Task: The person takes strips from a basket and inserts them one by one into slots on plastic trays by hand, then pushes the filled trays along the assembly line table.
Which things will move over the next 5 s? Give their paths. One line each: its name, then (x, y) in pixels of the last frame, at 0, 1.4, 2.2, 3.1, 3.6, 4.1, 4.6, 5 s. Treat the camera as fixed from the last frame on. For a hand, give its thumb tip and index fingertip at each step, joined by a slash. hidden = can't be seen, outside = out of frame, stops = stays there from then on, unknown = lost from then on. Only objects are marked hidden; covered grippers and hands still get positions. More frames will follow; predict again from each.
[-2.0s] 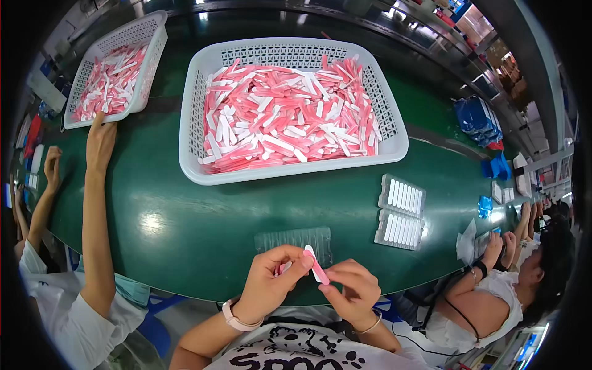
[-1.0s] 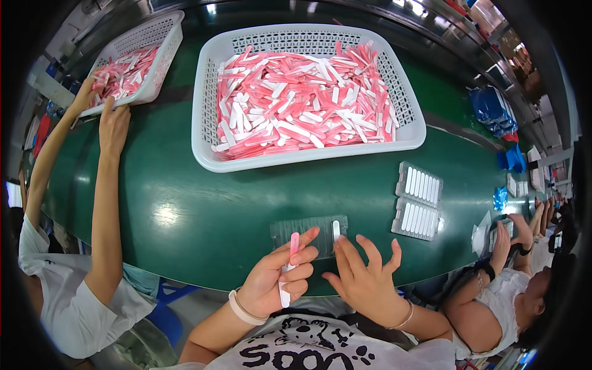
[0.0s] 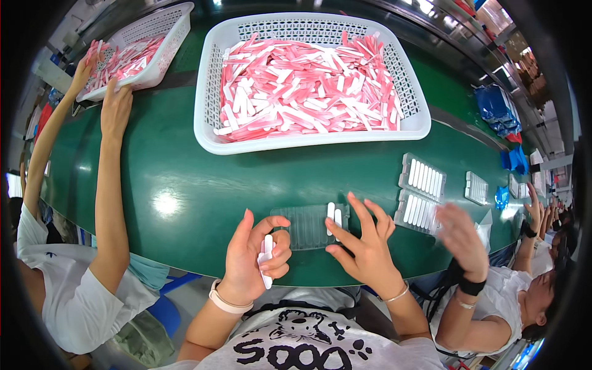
bunch of pink and white strips: (266, 259) (274, 276) (260, 259) (267, 255) (284, 255) (300, 265) (265, 260) (264, 266)
pink and white strip: hidden (303, 253) (322, 229) (324, 223) stops
left hand: (244, 209)/(286, 223) (295, 245)/(310, 246) (240, 203)/(257, 218) (236, 210)/(251, 233) (279, 218)/(287, 241) (284, 222)/(319, 234) (237, 209)/(287, 212) (230, 214)/(284, 217)
right hand: (326, 250)/(332, 225) (314, 281)/(312, 265) (320, 262)/(331, 245) (289, 268)/(287, 255) (290, 265)/(295, 255) (306, 255)/(306, 242) (315, 248)/(319, 237) (324, 257)/(323, 240)

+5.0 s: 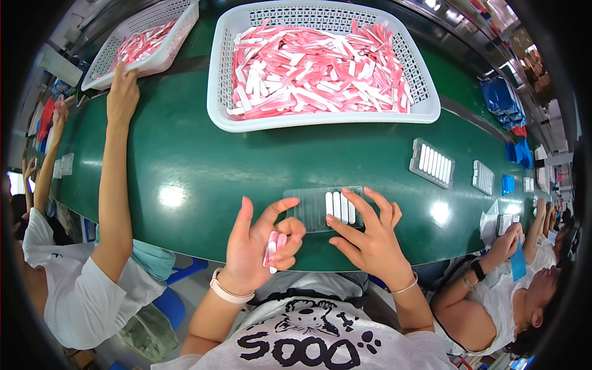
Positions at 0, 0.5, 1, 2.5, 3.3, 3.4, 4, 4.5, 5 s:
bunch of pink and white strips: (275, 250) (289, 258) (245, 238) (263, 216) (237, 234) (238, 233) (253, 237) (295, 239) hidden
pink and white strip: hidden (305, 247) (325, 214) (321, 208) stops
left hand: (240, 197)/(296, 200) (265, 202)/(317, 210) (200, 193)/(244, 189) (258, 213)/(269, 218) (201, 200)/(226, 198) (197, 198)/(223, 196) (203, 199)/(235, 187) (284, 225)/(296, 214) (289, 229)/(290, 208)
right hand: (335, 242)/(334, 224) (311, 248)/(312, 242) (322, 242)/(328, 229) (325, 232)/(316, 214) (308, 228)/(317, 219) (303, 235)/(312, 226) (290, 257)/(291, 234) (297, 245)/(292, 232) (310, 237)/(309, 225)

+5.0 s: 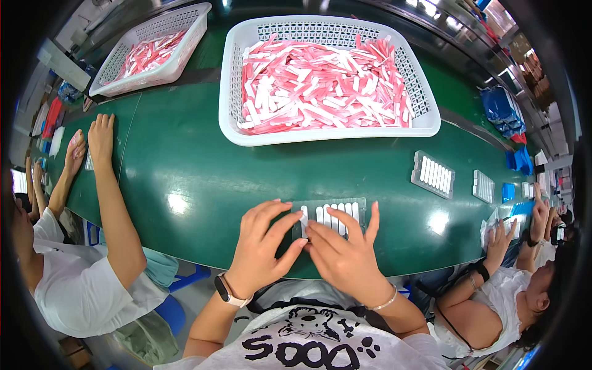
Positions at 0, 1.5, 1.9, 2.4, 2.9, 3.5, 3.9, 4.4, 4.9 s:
clear slotted plastic tray: (328, 219) (329, 219) (363, 186) (418, 183) (435, 185) stops
clear slotted plastic tray: (483, 186) (483, 186) (483, 186) (478, 176) (383, 240) (354, 228) (353, 225) (346, 228) (346, 228)
left hand: (295, 239)/(297, 218) (302, 245)/(316, 210) (339, 208)/(355, 177) (396, 193)/(412, 173) (342, 155)/(354, 124) (349, 62)/(344, 70) (378, 63)/(356, 54) (378, 61)/(359, 48) (368, 37)/(359, 22)
right hand: (316, 246)/(315, 234) (345, 230)/(356, 188) (470, 196)/(470, 167) (464, 188)/(481, 164) (384, 256)/(367, 220) (354, 245)/(343, 214) (352, 238)/(347, 213) (343, 235)/(340, 213) unknown

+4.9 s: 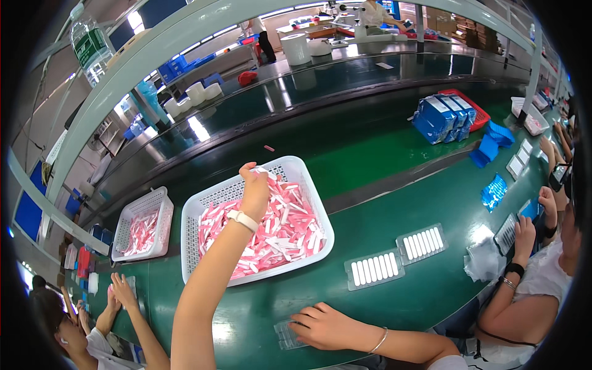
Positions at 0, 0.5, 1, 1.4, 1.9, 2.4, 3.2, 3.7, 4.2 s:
bunch of pink and white strips: (260, 176) (237, 198) (249, 298) (256, 333) (284, 335) (301, 338) (294, 350) (309, 359) (295, 355)
pink and white strip: hidden hidden hidden (298, 341) (309, 340) (321, 323) (323, 325) (317, 323) (317, 323)
left hand: (262, 175)/(254, 164) (235, 183)/(241, 176) (220, 256)/(229, 263) (238, 298)/(246, 307) (304, 333)/(309, 336) (310, 327)/(324, 330) (294, 341)/(313, 335) (314, 359)/(322, 343) (301, 357)/(311, 349)

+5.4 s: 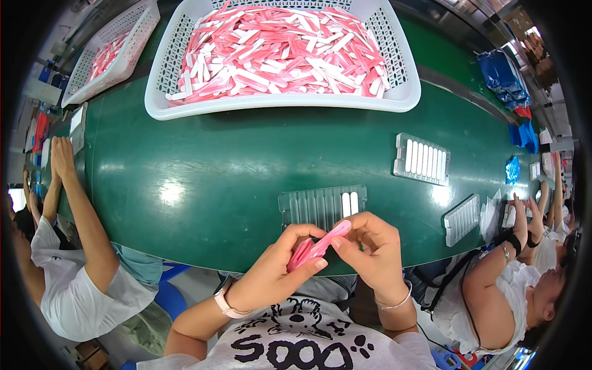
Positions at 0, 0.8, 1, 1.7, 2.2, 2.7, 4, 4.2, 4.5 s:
bunch of pink and white strips: (303, 253) (293, 251) (290, 251) (270, 240) (276, 242) (280, 234) (279, 248) (280, 251) (274, 244)
pink and white strip: (331, 237) (326, 253) (325, 257) (340, 215) (340, 212) (335, 213) stops
pink and white strip: hidden hidden hidden hidden hidden hidden (318, 245) (321, 247) (317, 262)
left hand: (321, 261)/(321, 236) (311, 245)/(309, 252) (308, 246)/(308, 255) (291, 235)/(291, 241) (298, 240)/(296, 245) (290, 234)/(296, 227) (303, 249)/(298, 223) (304, 252)/(294, 226) (297, 250)/(287, 229)
right hand: (332, 241)/(335, 232) (332, 257)/(331, 248) (338, 260)/(340, 251) (340, 203)/(346, 196) (343, 209)/(345, 188) (354, 220)/(353, 216) (332, 241)/(326, 228) (338, 245)/(334, 229) (338, 266)/(343, 257)

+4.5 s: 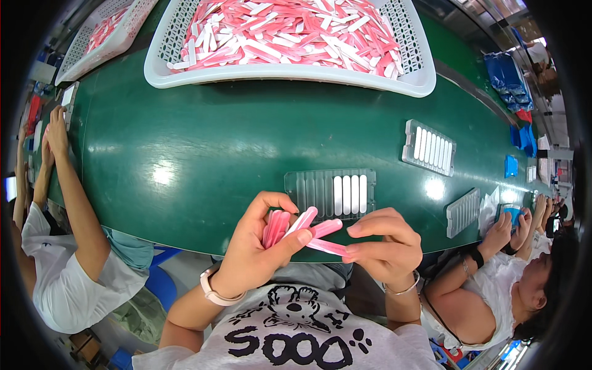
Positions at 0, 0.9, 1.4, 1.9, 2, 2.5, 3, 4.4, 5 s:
bunch of pink and white strips: (278, 228) (262, 220) (266, 224) (253, 220) (255, 219) (256, 216) (260, 215) (252, 220) (244, 221)
pink and white strip: (328, 247) (328, 208) (327, 205) (325, 200) (325, 200) (325, 200) (325, 200) (325, 200) hidden
pink and white strip: hidden hidden (309, 219) (321, 205) (321, 207) (323, 195) (318, 201) stops
left hand: (304, 234)/(293, 212) (287, 219)/(272, 202) (291, 222)/(275, 204) (279, 212)/(258, 198) (281, 213)/(260, 198) (282, 210)/(264, 196) (285, 211)/(267, 193) (278, 214)/(282, 216) (273, 217)/(266, 217)
right hand: (347, 252)/(353, 242) (334, 190)/(344, 170) (324, 217)/(317, 202) (340, 203)/(345, 196) (341, 204)/(347, 195) (325, 192)/(326, 170) (309, 204)/(302, 192) (309, 201)/(299, 191) (311, 198)/(311, 184)

